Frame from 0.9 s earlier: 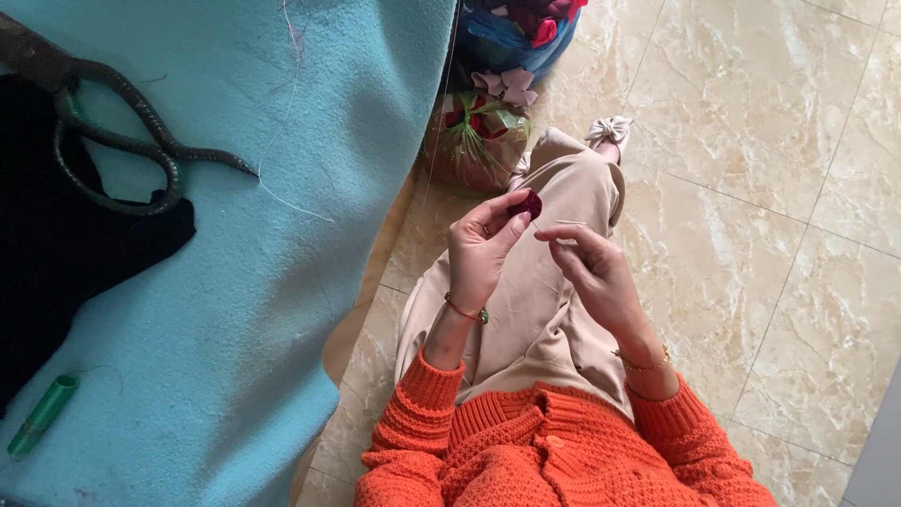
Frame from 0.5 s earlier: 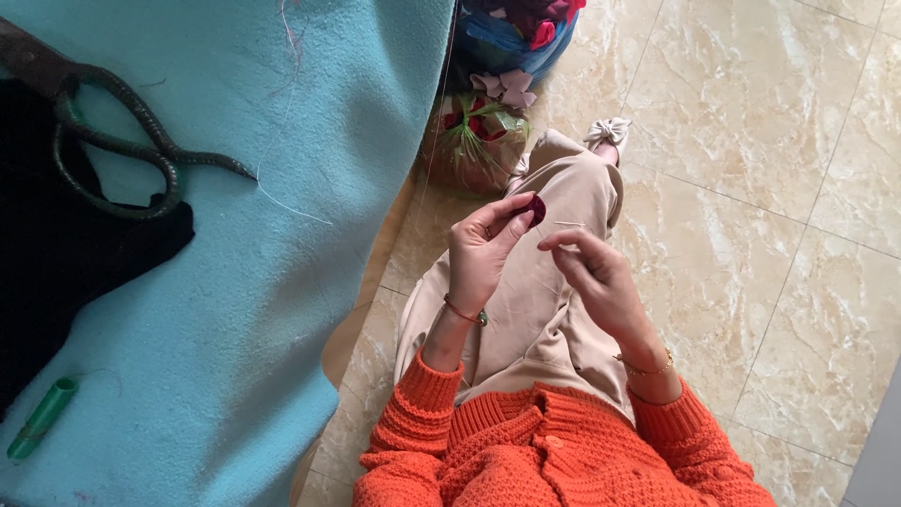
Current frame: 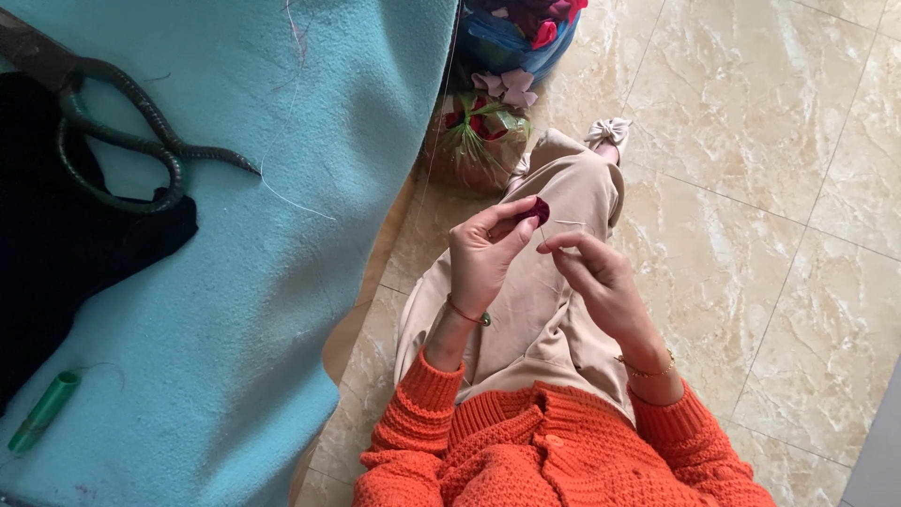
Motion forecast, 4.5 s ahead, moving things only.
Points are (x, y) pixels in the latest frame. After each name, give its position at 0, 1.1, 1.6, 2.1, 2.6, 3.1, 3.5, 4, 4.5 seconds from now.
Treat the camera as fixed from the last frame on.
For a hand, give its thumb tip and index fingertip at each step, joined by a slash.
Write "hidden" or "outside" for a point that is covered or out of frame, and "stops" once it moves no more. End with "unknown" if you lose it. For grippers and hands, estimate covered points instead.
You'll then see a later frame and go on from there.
small dark red fabric circle: (535, 211) (539, 203) (553, 219) (534, 211) (539, 218) (536, 212) (510, 199) (512, 201) (520, 204)
left hand: (535, 223)/(531, 200) (528, 208)/(521, 180) (541, 220)/(529, 190) (541, 221)/(531, 199) (542, 225)/(538, 210) (534, 215)/(529, 196) (506, 198)/(490, 175) (510, 200)/(494, 178) (516, 202)/(503, 181)
right hand: (556, 254)/(538, 242) (575, 237)/(567, 215) (559, 220)/(562, 212) (576, 228)/(561, 222) (561, 251)/(537, 247) (576, 237)/(556, 232) (606, 217)/(588, 207) (616, 218)/(618, 216) (567, 228)/(575, 224)

